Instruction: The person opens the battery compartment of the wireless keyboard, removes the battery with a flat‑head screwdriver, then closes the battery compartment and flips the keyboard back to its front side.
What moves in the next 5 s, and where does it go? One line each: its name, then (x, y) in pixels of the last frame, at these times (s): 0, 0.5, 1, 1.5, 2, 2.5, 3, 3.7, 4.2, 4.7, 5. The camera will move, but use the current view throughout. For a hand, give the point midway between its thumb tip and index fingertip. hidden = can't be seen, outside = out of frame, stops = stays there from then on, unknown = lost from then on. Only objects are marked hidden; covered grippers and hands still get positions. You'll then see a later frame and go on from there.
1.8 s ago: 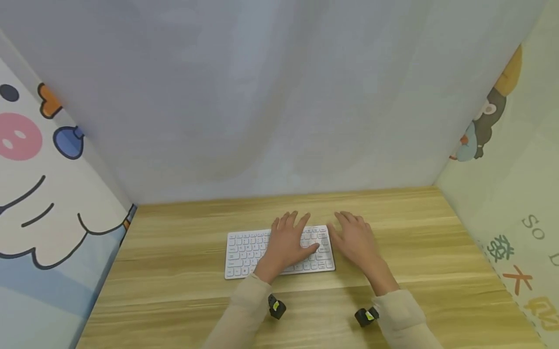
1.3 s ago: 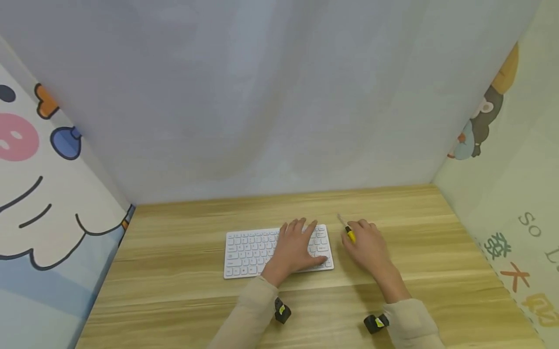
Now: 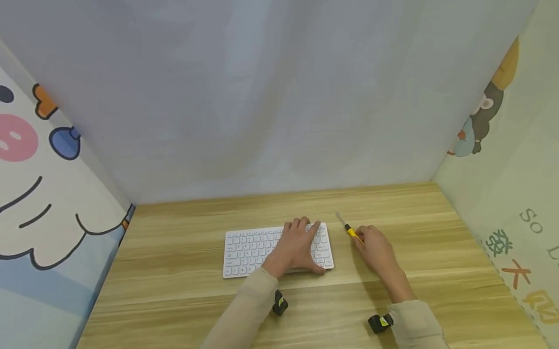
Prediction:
white wireless keyboard: (278, 250) (278, 246) (279, 237) (278, 230) (277, 228) (278, 226) (274, 222) (275, 219) (279, 219) (283, 221) (286, 221)
left hand: (316, 241) (315, 234) (315, 220) (309, 211) (301, 207) (293, 204) (282, 198) (274, 196) (276, 197) stops
right hand: (348, 234) (347, 234) (346, 233) (346, 233) (346, 234) (346, 234) (347, 233) (346, 227) (317, 225) (296, 239) (290, 245)

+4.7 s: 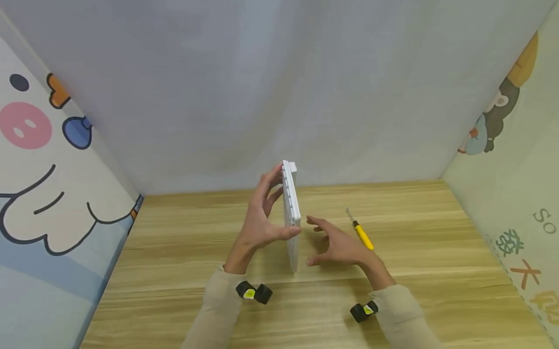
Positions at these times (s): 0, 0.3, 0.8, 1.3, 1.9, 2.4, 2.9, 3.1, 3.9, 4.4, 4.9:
white wireless keyboard: (292, 214) (295, 214) (295, 215) (291, 214) (286, 213) (281, 213) (280, 219) (279, 221) (278, 226) (278, 229) (276, 232)
left hand: (288, 192) (290, 191) (290, 191) (279, 188) (262, 187) (251, 192) (241, 204) (239, 208) (234, 220) (235, 226) (234, 230)
right hand: (302, 234) (297, 240) (295, 241) (298, 241) (302, 239) (309, 234) (315, 232) (317, 231) (318, 227) (316, 226) (312, 226)

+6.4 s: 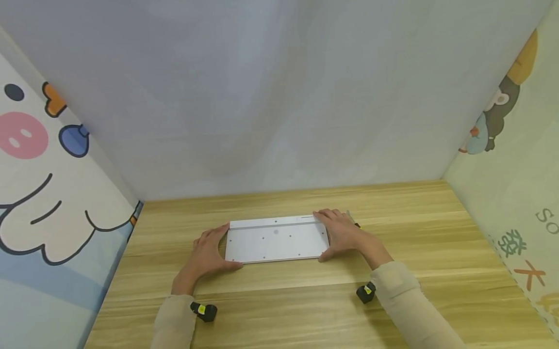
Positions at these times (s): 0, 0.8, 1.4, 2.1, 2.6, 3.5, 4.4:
right hand: (311, 232) (306, 220) (302, 217) (301, 216) (301, 216) (303, 214) (302, 209)

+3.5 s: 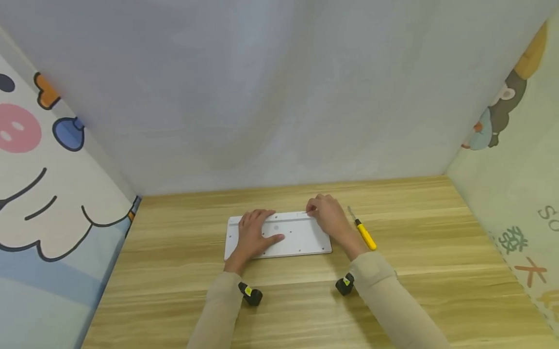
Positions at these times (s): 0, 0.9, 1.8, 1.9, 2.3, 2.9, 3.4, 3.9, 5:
right hand: (304, 210) (303, 205) (303, 203) (303, 203) (302, 204) (304, 203) (311, 204) (325, 206) (351, 220)

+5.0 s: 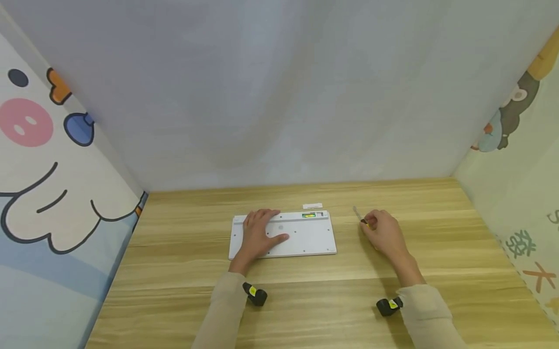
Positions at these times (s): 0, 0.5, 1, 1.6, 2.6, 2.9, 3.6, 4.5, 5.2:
yellow-handled screwdriver: (368, 224) (368, 222) (366, 217) (360, 211) (343, 210) (341, 209) (337, 209) (332, 206) (322, 205)
right hand: (355, 220) (356, 219) (355, 213) (345, 207) (328, 208) (326, 208) (323, 209) (320, 210) (317, 208)

